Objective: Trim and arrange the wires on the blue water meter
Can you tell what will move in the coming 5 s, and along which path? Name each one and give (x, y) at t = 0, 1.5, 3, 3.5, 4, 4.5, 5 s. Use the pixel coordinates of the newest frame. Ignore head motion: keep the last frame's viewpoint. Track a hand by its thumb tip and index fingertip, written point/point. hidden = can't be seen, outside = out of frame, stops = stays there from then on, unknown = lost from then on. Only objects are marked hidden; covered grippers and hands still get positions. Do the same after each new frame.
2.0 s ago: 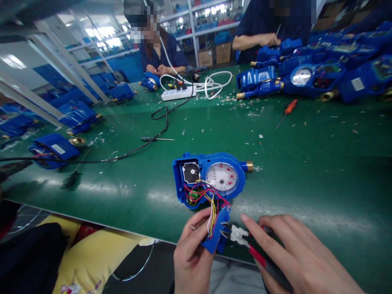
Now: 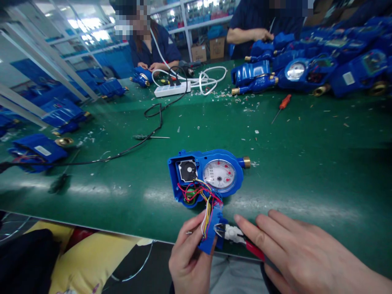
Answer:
red and black cutting pliers: (248, 243) (250, 240) (268, 243) (266, 254) (259, 265) (270, 244) (258, 248)
small blue module with colored wires: (213, 229) (216, 230) (225, 224) (217, 232) (215, 232) (221, 230) (223, 225)
left hand: (213, 234)/(209, 220) (213, 236)/(213, 222) (208, 219)/(218, 206) (207, 255)/(202, 234) (185, 246)/(190, 245) (214, 234)/(211, 229) (216, 235)/(218, 225)
right hand: (271, 245)/(239, 222) (267, 237)/(238, 220) (281, 240)/(256, 217) (280, 244)/(254, 231) (277, 251)/(247, 240) (280, 247)/(255, 223) (273, 251)/(245, 224)

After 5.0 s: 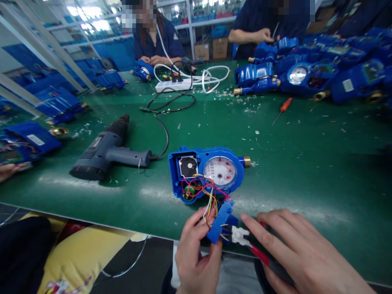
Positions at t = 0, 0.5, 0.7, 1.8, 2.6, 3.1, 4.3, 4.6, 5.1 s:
red and black cutting pliers: (256, 246) (250, 246) (250, 245) (248, 244) (254, 244) (249, 245) (248, 245) (247, 244) (245, 241)
left hand: (213, 232)/(216, 222) (216, 231)/(218, 226) (213, 231)/(217, 226) (214, 230)/(217, 225) (214, 230)/(217, 227) (210, 231)/(215, 225) (211, 232)/(217, 229) stops
right hand: (270, 249)/(244, 221) (272, 251)/(243, 228) (276, 248)/(245, 228) (276, 248)/(240, 225) (280, 252)/(241, 220) (279, 246)/(242, 228) (274, 251)/(241, 229) (271, 244)/(240, 227) (260, 246)/(235, 222)

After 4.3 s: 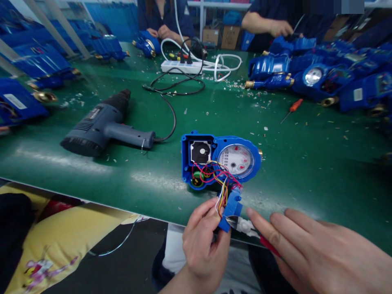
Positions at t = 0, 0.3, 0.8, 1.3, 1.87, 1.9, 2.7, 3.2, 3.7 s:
red and black cutting pliers: (256, 234) (258, 232) (256, 230) (294, 224) (230, 222) (234, 220) (299, 213) (281, 212) (278, 216)
small blue module with colored wires: (232, 210) (232, 211) (232, 210) (232, 211) (231, 231) (231, 232) (232, 211) (233, 213) (232, 215)
left hand: (218, 219)/(226, 216) (219, 218)/(227, 219) (222, 219)/(229, 217) (223, 216)/(227, 211) (218, 216)/(224, 205) (217, 216)/(224, 206) (221, 217)/(223, 207) (224, 213)/(226, 207) (221, 216)/(231, 210)
right hand: (282, 240)/(251, 218) (283, 233)/(251, 216) (271, 235)/(246, 211) (274, 218)/(272, 221) (247, 209)/(232, 217) (250, 207)/(235, 214) (280, 214)/(287, 185) (288, 216)/(273, 193) (289, 222)/(267, 193)

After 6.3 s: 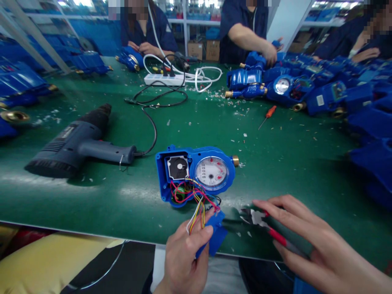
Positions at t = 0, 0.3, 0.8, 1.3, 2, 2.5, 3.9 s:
red and black cutting pliers: (273, 227) (266, 223) (277, 227) (277, 219) (283, 197) stops
small blue module with colored wires: (214, 232) (215, 238) (214, 241) (209, 258) (203, 251) (192, 256) (175, 245)
left hand: (202, 236)/(213, 235) (202, 232)/(218, 219) (207, 234)/(221, 209) (205, 274)/(191, 220) (200, 248)/(177, 226) (184, 246)/(184, 226) (190, 232)/(193, 231)
right hand: (282, 236)/(256, 206) (279, 232)/(252, 203) (279, 238)/(260, 208) (276, 228)/(266, 202) (229, 222)/(224, 216) (200, 220)/(208, 229) (192, 218)/(190, 217)

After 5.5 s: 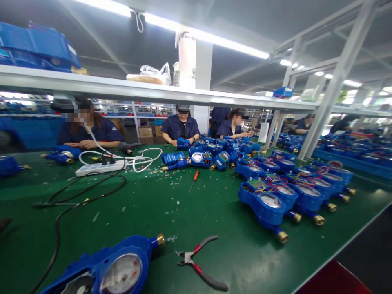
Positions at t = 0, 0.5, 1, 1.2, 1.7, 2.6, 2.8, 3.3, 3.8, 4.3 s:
blue water meter with open wiring compartment: (107, 271) (107, 271) (107, 271) (101, 291) (93, 284) (101, 276) stops

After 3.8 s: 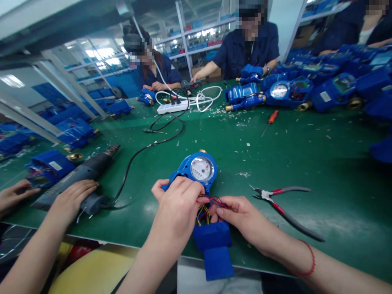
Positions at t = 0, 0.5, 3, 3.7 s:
small blue module with colored wires: (214, 247) (220, 249) (220, 237) (219, 236)
left hand: (199, 192)/(205, 199) (186, 192)/(190, 193) (214, 218)/(219, 207) (214, 233)/(218, 221)
right hand: (211, 211)/(213, 220) (214, 210)/(212, 216) (217, 218)/(215, 215) (222, 220)/(215, 215)

